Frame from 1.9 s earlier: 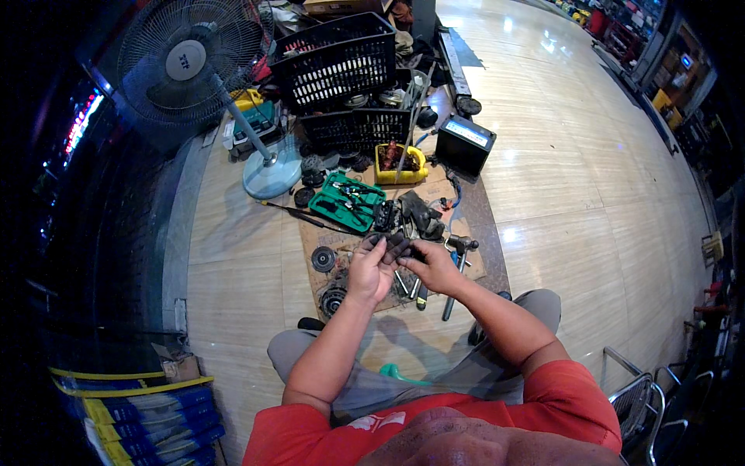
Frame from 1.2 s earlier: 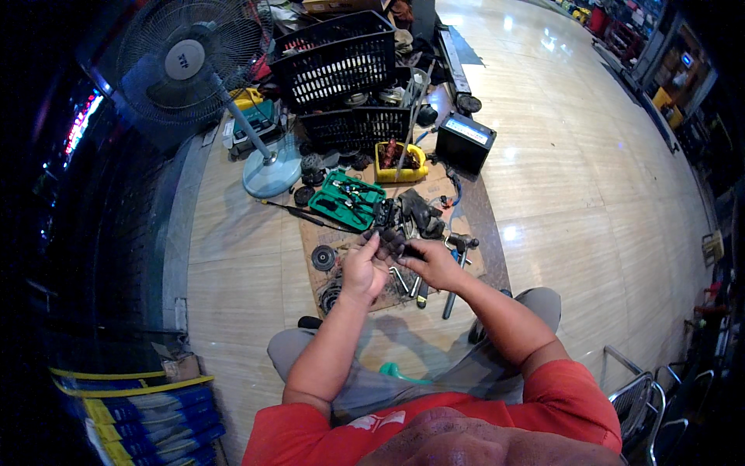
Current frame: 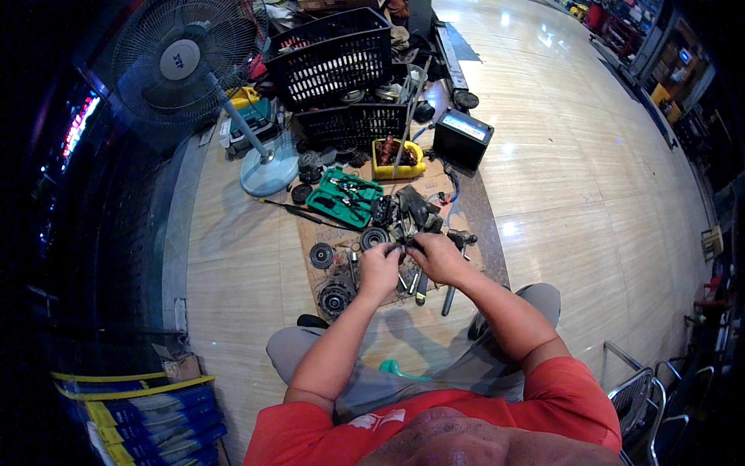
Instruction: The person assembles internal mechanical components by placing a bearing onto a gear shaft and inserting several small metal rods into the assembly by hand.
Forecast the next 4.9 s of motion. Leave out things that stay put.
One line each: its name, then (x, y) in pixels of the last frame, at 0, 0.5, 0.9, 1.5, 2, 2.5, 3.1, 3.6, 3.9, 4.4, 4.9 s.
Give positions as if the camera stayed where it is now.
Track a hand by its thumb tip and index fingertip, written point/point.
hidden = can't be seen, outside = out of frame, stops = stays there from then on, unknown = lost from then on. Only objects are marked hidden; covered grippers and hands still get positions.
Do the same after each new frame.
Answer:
small dark gear shaft assembly: (404, 246) (401, 247) (400, 249) (401, 249) (403, 247) (403, 249) (407, 255) (417, 257) (411, 254) (405, 245) (401, 249)
left hand: (399, 251)/(397, 248) (393, 241)/(395, 235) (384, 238)/(387, 234) (372, 234)/(377, 232) (383, 236)/(390, 232) (379, 238)/(385, 234) (389, 240)/(395, 240) (415, 269)/(414, 267) (409, 263)/(408, 260) (396, 246)/(397, 243) (393, 242)/(393, 234)
right hand: (409, 252)/(419, 249) (401, 260)/(408, 255) (400, 261)/(408, 256) (400, 261)/(409, 250) (400, 260)/(402, 249) (400, 264)/(401, 251) (412, 272)/(413, 264) (421, 259)/(428, 255) (414, 257)/(423, 252) (406, 253)/(413, 250) (401, 262)/(402, 254)

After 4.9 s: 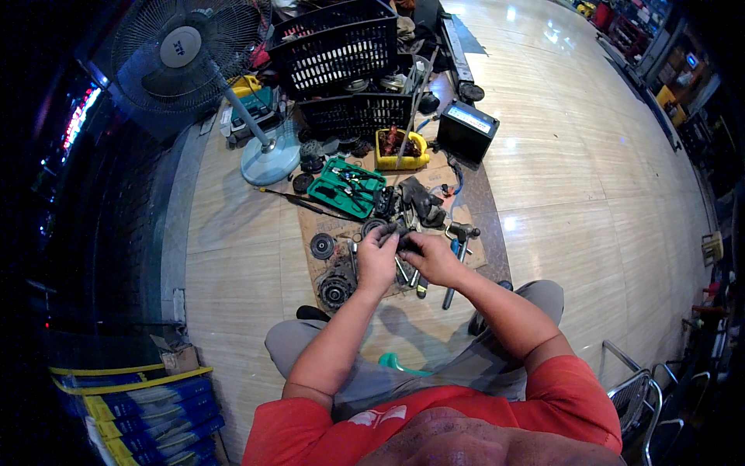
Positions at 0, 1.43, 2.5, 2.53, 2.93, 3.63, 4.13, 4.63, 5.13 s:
small dark gear shaft assembly: (404, 241) (406, 238) (409, 237) (409, 237) (411, 239) (407, 243) (420, 251) (416, 249) (411, 245)
left hand: (396, 234)/(396, 226) (388, 231)/(391, 224) (398, 240)/(398, 230) (397, 240)/(397, 229) (397, 240)/(398, 232) (382, 229)/(386, 220) (412, 259)/(417, 253) (410, 265)/(411, 257) (408, 256)/(405, 255)
right hand: (404, 255)/(405, 247) (402, 251)/(409, 242) (405, 251)/(409, 239) (405, 252)/(409, 239) (405, 254)/(408, 241) (404, 259)/(401, 248) (424, 259)/(424, 254) (420, 254)/(426, 249) (412, 249)/(422, 245)

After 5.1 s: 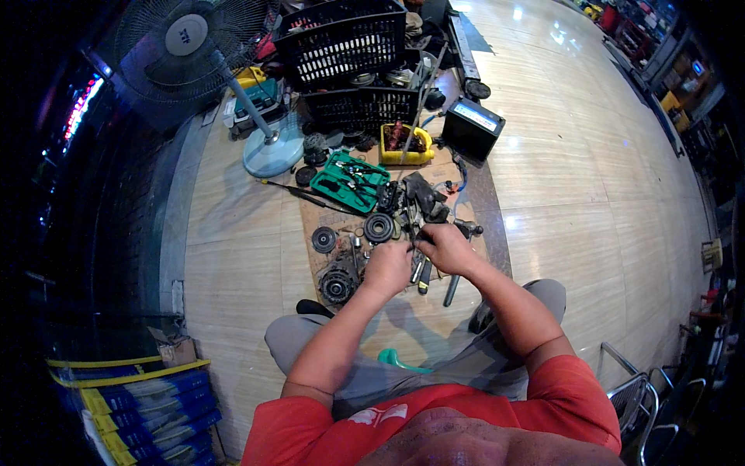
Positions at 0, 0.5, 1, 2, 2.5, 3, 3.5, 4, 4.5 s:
left hand: (412, 252)/(410, 251) (404, 237)/(403, 237) (398, 227)/(399, 219) (390, 222)/(395, 217) (388, 223)/(393, 218) (399, 230)/(406, 228) (418, 260)/(420, 256) (404, 237)/(400, 234) (400, 229)/(401, 225)
right hand: (417, 245)/(427, 241) (411, 244)/(418, 242) (406, 254)/(409, 250) (409, 251)/(407, 243) (409, 252)/(408, 245) (420, 256)/(425, 248) (427, 248)/(432, 241) (418, 242)/(427, 238) (411, 251)/(420, 246)

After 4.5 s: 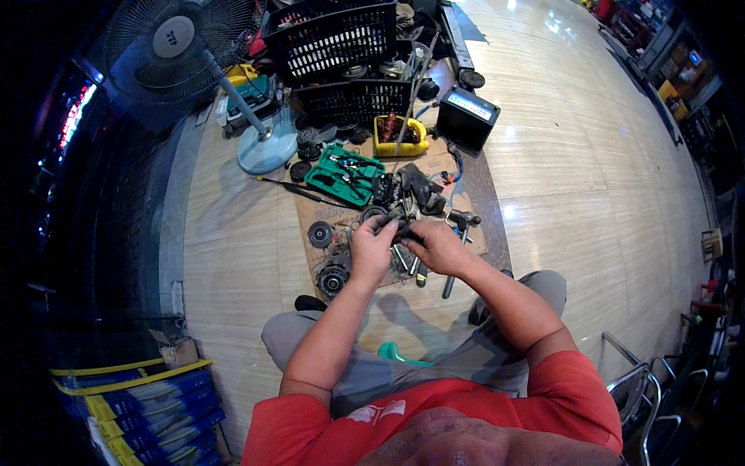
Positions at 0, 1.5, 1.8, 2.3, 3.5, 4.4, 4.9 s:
left hand: (393, 222)/(395, 217) (408, 237)/(414, 235) (407, 240)/(410, 238) (405, 242)/(409, 239) (386, 220)/(392, 216) (373, 217)/(381, 212) (391, 229)/(402, 226)
right hand: (405, 244)/(414, 238) (414, 231)/(420, 230) (411, 233)/(417, 233) (410, 235)/(413, 234) (398, 243)/(398, 227) (402, 249)/(397, 237) (421, 247)/(423, 238)

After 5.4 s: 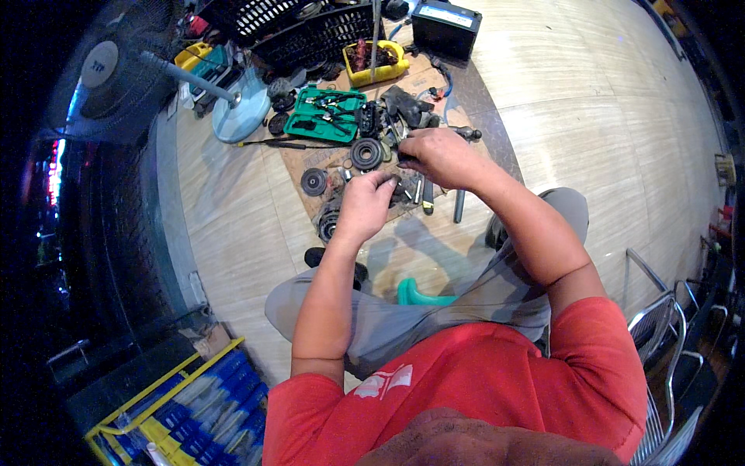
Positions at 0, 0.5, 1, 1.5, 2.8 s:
small dark gear shaft assembly: (403, 160) (391, 163) (385, 168) (382, 177) (378, 173)
left hand: (393, 182)/(392, 180) (378, 164)/(385, 162) (365, 160)/(374, 152) (358, 159)/(361, 146) (354, 163)/(358, 150)
right hand: (408, 165)/(412, 157) (395, 165)/(405, 160) (390, 179)/(392, 172) (386, 189)/(391, 179) (377, 183)/(377, 177)

